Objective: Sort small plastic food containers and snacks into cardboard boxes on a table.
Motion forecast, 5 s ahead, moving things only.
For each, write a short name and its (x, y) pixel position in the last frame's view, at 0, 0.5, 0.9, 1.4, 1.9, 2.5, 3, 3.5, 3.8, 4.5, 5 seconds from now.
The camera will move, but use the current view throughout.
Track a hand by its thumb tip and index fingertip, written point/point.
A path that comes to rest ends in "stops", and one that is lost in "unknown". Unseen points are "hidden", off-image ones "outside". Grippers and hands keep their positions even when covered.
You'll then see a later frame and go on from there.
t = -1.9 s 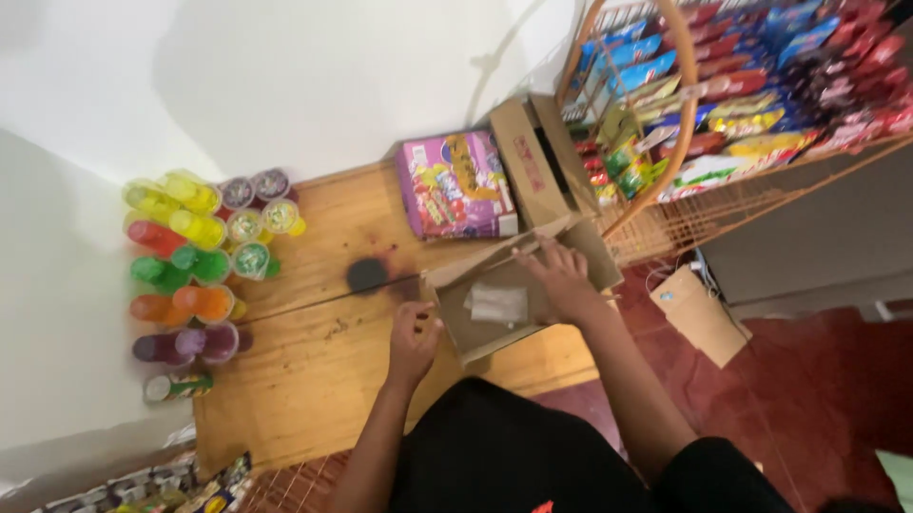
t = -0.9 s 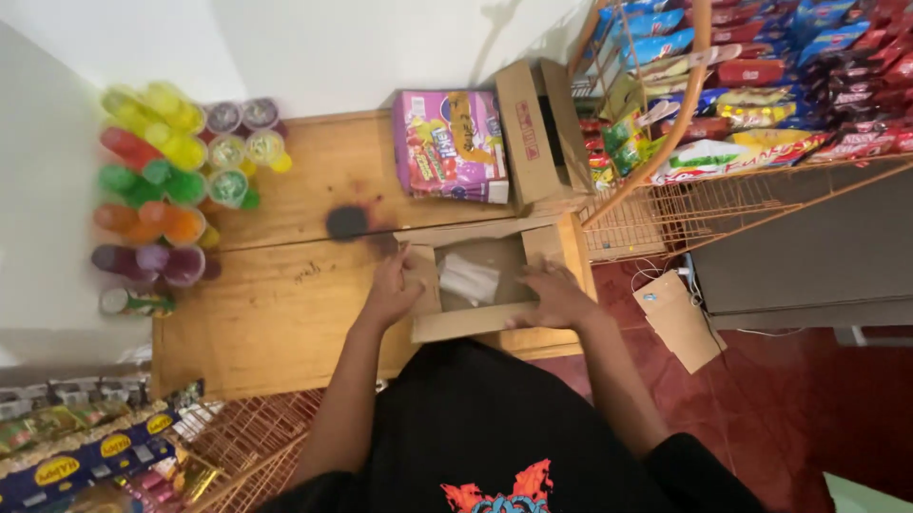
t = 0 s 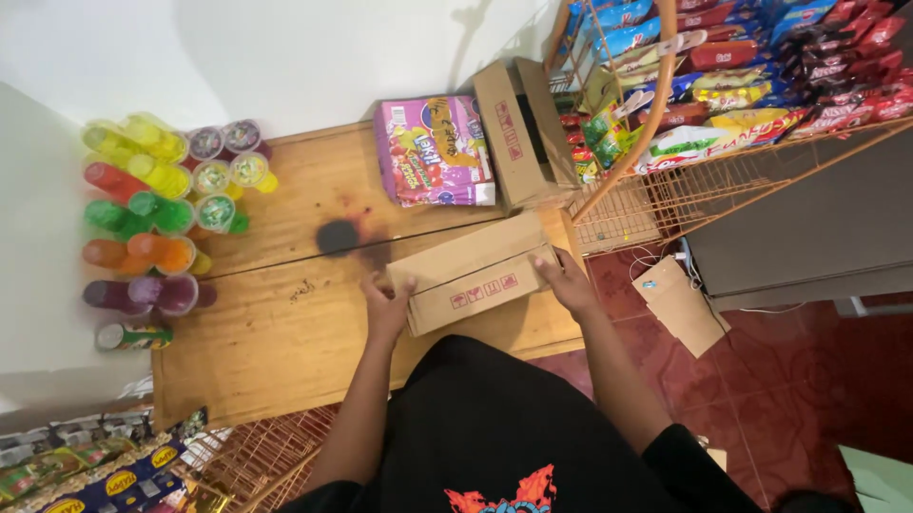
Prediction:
brown cardboard box with red symbols: (471, 272) (480, 259) (562, 128) (561, 113) (563, 108) (554, 110) (549, 114) (529, 107) stops
left hand: (412, 280)/(380, 273) (374, 247)/(382, 234) (525, 205)/(502, 163) (543, 198)/(534, 165) (545, 193)/(537, 167) (541, 189)/(532, 160) (529, 208)/(514, 174) (515, 246)/(498, 212) (501, 280)/(498, 258) (513, 281)/(518, 265) (541, 365)/(556, 358)
right hand: (538, 260)/(544, 249) (553, 258)/(556, 259) (575, 190)/(560, 199) (569, 186)/(555, 200) (565, 179)/(558, 191) (561, 173)/(554, 181) (559, 170)/(557, 178) (548, 218)/(542, 224) (525, 261)/(513, 275) (535, 284)/(518, 289) (558, 383)/(542, 383)

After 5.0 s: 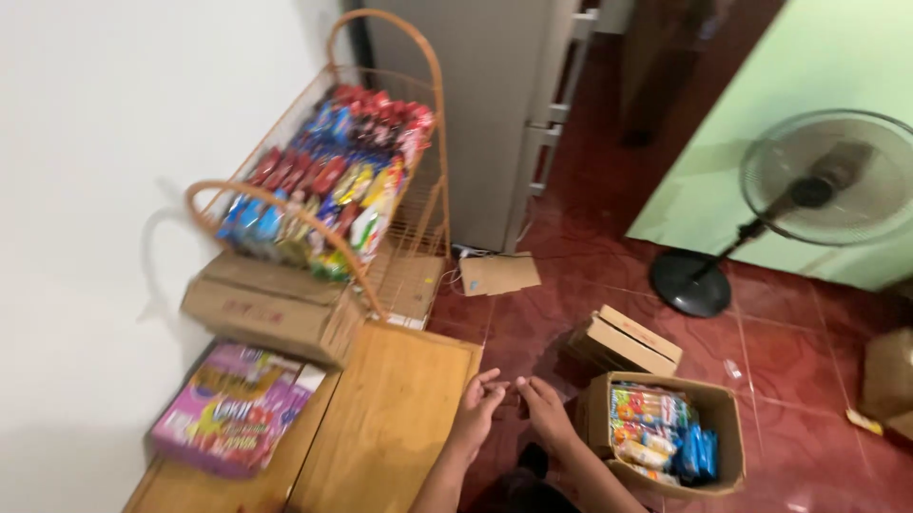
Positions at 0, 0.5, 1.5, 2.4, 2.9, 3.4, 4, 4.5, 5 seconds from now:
cardboard box of jelly cups: (632, 342) (632, 342) (632, 342) (609, 356) (617, 357) (582, 357) (598, 323) (536, 312) (513, 339)
left hand: (499, 389)/(500, 372) (540, 328)/(539, 315) (633, 253)/(630, 254) (629, 260)/(611, 259) (651, 240)/(642, 250) (605, 229)/(602, 250) (587, 209)/(596, 221) (517, 229)/(524, 236) (503, 307)/(510, 310)
right hand: (520, 382)/(515, 395) (562, 313)/(556, 324) (679, 298)/(679, 306) (696, 295)/(721, 317) (711, 280)/(720, 290) (692, 274)/(695, 280) (698, 256)/(697, 263) (628, 233)/(623, 239) (575, 240)/(573, 247)

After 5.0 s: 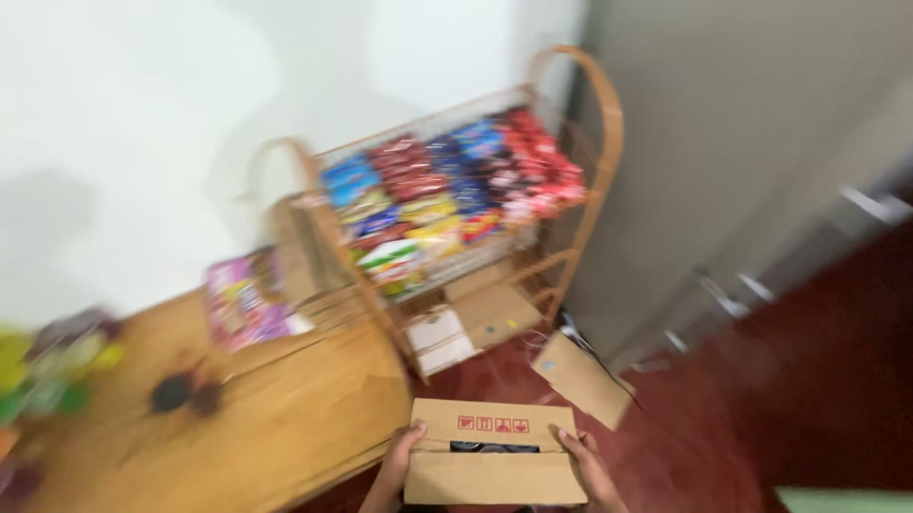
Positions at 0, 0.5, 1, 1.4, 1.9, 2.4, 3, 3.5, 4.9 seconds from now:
cardboard box of jelly cups: (494, 452) (330, 482) (274, 458) (263, 426) (255, 407) (188, 438) (207, 439) (207, 449) (257, 423)
left hand: (420, 425)/(436, 432) (257, 493)/(286, 484) (218, 473)/(236, 470) (206, 445)/(218, 441) (202, 403)/(187, 403) (174, 397)/(170, 384) (177, 467)/(149, 458) (203, 460)/(158, 454) (248, 432)/(247, 420)
right hand: (562, 430)/(562, 433) (380, 437)/(392, 428) (324, 410)/(329, 398) (314, 386)/(324, 373) (309, 390)/(329, 381) (226, 455)/(233, 407) (273, 414)/(276, 403) (261, 419)/(270, 418) (287, 418)/(293, 391)

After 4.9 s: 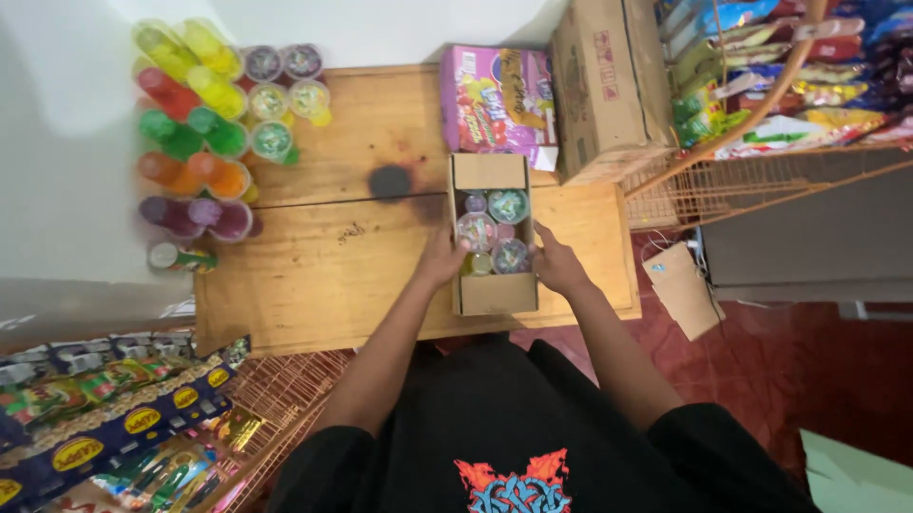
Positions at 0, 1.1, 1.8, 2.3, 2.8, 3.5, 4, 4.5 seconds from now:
cardboard box of jelly cups: (492, 235) (501, 223) (491, 246) (493, 234) (489, 255) (487, 253) (489, 231) (489, 230)
green jelly cup: hidden hidden (481, 160) (481, 160) (481, 160) (481, 160) (481, 160) (468, 141)
left hand: (468, 237)/(460, 221) (495, 312)/(486, 225) (494, 217)/(468, 176) (474, 180)/(468, 146) (461, 187)/(449, 165) (458, 193)/(448, 174) (451, 161)/(452, 151) (451, 162)/(446, 152)
right hand: (532, 247)/(537, 220) (519, 304)/(558, 248) (513, 240)/(534, 202) (497, 178)/(517, 130) (500, 180)/(511, 159) (502, 175)/(511, 164) (508, 144)/(514, 136) (484, 155)/(492, 147)

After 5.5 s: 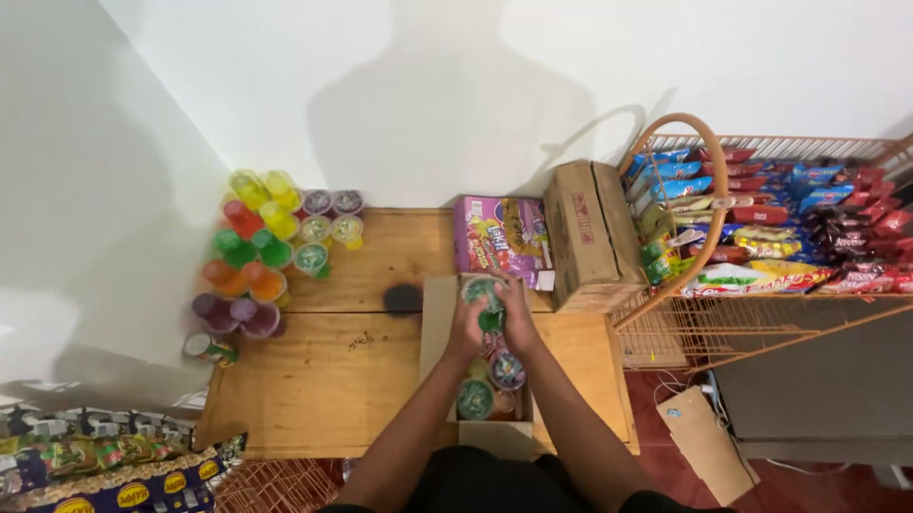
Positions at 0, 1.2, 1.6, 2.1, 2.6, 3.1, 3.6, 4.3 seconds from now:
green jelly cup: (484, 299) (486, 323) (452, 312) (364, 268) (333, 262) (334, 250) stops
left hand: (481, 299)/(488, 284) (451, 309)/(480, 315) (423, 310)/(446, 302) (368, 291)/(370, 284) (345, 283)/(341, 278) (348, 283)/(342, 276) (340, 280)/(335, 271) (340, 280)/(338, 272)
right hand: (499, 287)/(492, 277) (485, 331)/(480, 283) (445, 335)/(447, 287) (372, 296)/(385, 256) (347, 282)/(361, 257) (345, 275)/(351, 257) stops

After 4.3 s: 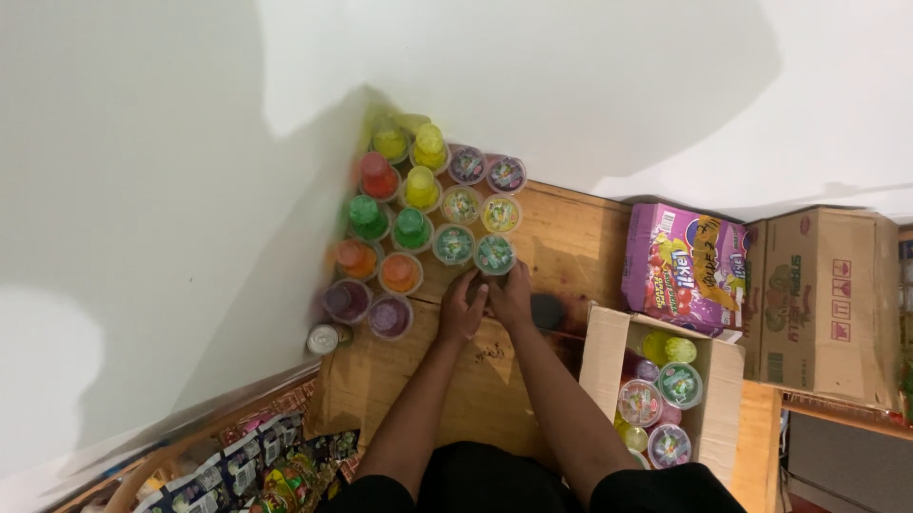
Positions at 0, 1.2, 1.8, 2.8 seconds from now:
green jelly cup: (680, 385) (680, 385) (679, 379) (755, 415)
left hand: (485, 284)/(480, 268) (579, 350)/(581, 334) (669, 374)/(668, 352) (745, 411)/(755, 381)
right hand: (486, 274)/(500, 253) (646, 371)/(640, 359) (683, 399)/(669, 410) (726, 432)/(749, 394)

